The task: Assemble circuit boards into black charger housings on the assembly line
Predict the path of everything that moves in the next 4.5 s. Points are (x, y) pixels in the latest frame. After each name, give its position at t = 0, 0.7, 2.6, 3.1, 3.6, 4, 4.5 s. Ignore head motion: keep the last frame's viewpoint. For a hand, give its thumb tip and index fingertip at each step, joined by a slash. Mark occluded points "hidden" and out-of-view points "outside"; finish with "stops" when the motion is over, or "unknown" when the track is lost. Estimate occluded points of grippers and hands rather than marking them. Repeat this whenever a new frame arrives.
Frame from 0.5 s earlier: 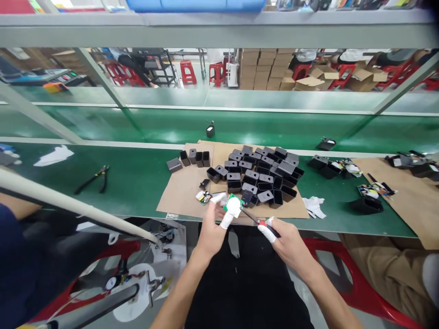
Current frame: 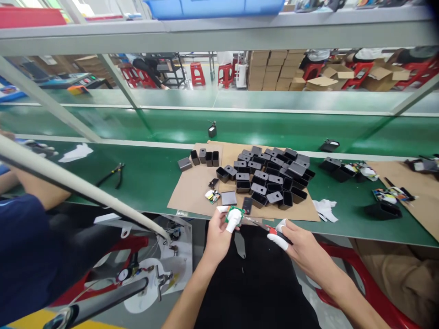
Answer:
red-handled pliers: (266, 228) (338, 199) (334, 194) stops
green circuit board with white pad: (235, 217) (211, 195) (211, 191) stops
black charger housing: (228, 198) (228, 198) hidden hidden hidden (260, 211) (265, 217)
circuit board with wired black plug cap: (367, 171) (367, 171) (380, 156) (382, 209) (339, 206) (301, 197) (296, 201)
left hand: (235, 214)/(231, 210) (209, 201)/(200, 189) unknown
right hand: (274, 235)/(283, 246) (336, 204)/(342, 209) (370, 157)/(379, 156) (329, 211)/(325, 193) (297, 222)/(299, 206) (272, 206)/(276, 199) (270, 210)/(278, 203)

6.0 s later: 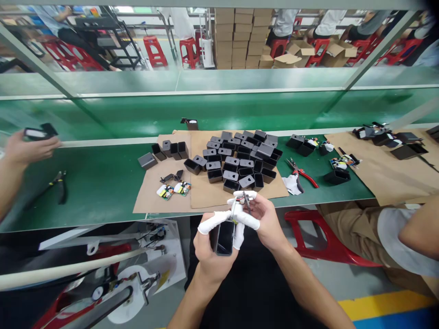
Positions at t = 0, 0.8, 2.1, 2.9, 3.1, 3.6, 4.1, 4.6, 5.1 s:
black charger housing: (224, 237) (217, 232) (218, 241) (218, 242) (219, 243) (218, 241) (221, 240) (229, 235) (230, 229)
circuit board with wired black plug cap: (240, 206) (247, 209) (231, 246) (230, 246) (230, 247) (229, 246) (229, 243) (223, 231) (228, 210)
left hand: (238, 228)/(226, 216) (241, 228)/(218, 215) (245, 242)/(222, 219) (245, 243)/(224, 220) (247, 245)/(224, 221) (245, 242)/(225, 222) (246, 241)/(227, 223) (241, 232)/(232, 217) (211, 214)/(234, 211)
right hand: (238, 215)/(236, 195) (246, 216)/(242, 197) (228, 272)/(231, 231) (227, 272)/(229, 235) (228, 273)/(228, 235) (228, 270)/(226, 231) (227, 264)/(227, 231) (240, 261)/(232, 212) (237, 253)/(239, 210)

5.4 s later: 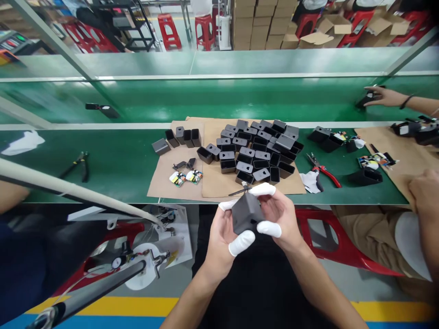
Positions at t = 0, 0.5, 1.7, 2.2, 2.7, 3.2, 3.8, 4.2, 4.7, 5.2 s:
black charger housing: (246, 214) (237, 208) (218, 193) (212, 188) (208, 185) (204, 183) (204, 178) (205, 188) (206, 185) (229, 197)
left hand: (253, 234)/(240, 204) (244, 220)/(230, 204) (225, 203)/(211, 193) (216, 204)/(202, 193) (182, 182)/(177, 180) (184, 181)/(177, 181) (181, 182)/(179, 179) (182, 182)/(180, 179) (185, 182)/(181, 179) (187, 180)/(181, 179)
right hand: (255, 228)/(254, 193) (239, 200)/(240, 190) (230, 199)/(230, 185) (218, 194)/(214, 184) (215, 192)/(210, 186) (212, 190)/(210, 183) (213, 185)/(213, 179) (210, 191)/(209, 189) (211, 189)/(212, 185) (240, 194)/(233, 185)

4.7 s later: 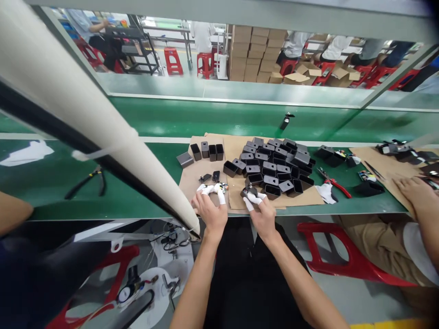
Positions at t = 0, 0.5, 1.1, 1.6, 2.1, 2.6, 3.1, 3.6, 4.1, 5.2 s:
black charger housing: (250, 192) (295, 203) (341, 200) (264, 192) (259, 188) (254, 193) (273, 180) (263, 122) (288, 109) (288, 109)
black charger housing: (253, 177) (253, 177) (253, 177) (253, 177) (253, 177) (253, 177) (253, 177) (253, 177) (253, 177) (243, 185)
circuit board with wired black plug cap: (341, 154) (341, 154) (341, 154) (341, 154) (341, 154) (341, 154) (341, 154) (341, 154) (341, 154) (338, 144)
left hand: (218, 191)/(212, 189) (220, 189)/(212, 188) (221, 187)/(212, 188) (219, 188)/(212, 188) (222, 190)/(212, 188) (222, 191)/(213, 189) (220, 191)/(211, 189) (217, 191)/(210, 189) (257, 182)/(256, 173) (258, 185)/(247, 180)
right hand: (248, 197)/(249, 193) (287, 200)/(276, 192) (314, 198)/(301, 192) (254, 199)/(248, 194) (250, 199)/(253, 188) (249, 201)/(247, 191) (261, 188)/(266, 174) (258, 117)/(260, 115) (324, 147)/(310, 160) (338, 136)/(340, 135)

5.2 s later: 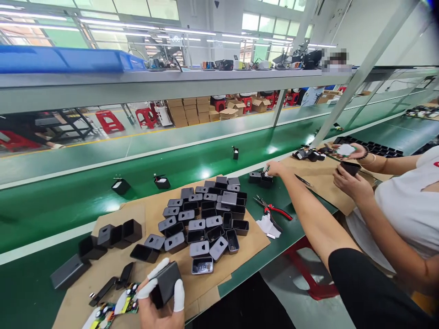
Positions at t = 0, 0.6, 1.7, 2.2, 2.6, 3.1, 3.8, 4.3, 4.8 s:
black charger housing: (165, 284) (201, 305) outside outside outside outside outside outside outside
circuit board with wired black plug cap: (266, 169) (260, 233) (241, 301) (247, 300) (274, 308) outside outside outside outside
left hand: (181, 279)/(162, 281) (209, 301)/(193, 281) outside/(210, 307) outside/(209, 313) outside outside outside outside outside
right hand: (260, 165)/(262, 163) (266, 225)/(251, 220) outside/(245, 281) outside/(250, 280) outside/(254, 292) outside/(265, 327) outside outside outside

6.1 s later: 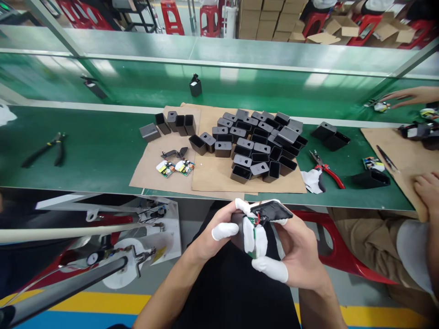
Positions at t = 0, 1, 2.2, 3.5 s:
black charger housing: (243, 232) (246, 229) (247, 234) (260, 219)
circuit board with wired black plug cap: (254, 238) (245, 215) (247, 210) hidden
left hand: (241, 229)/(249, 219) (239, 217)/(247, 203) (230, 230)/(237, 197) (260, 235)/(243, 210)
right hand: (250, 260)/(253, 216) (243, 240)/(254, 221) (246, 235)/(264, 212) (274, 216)/(270, 197)

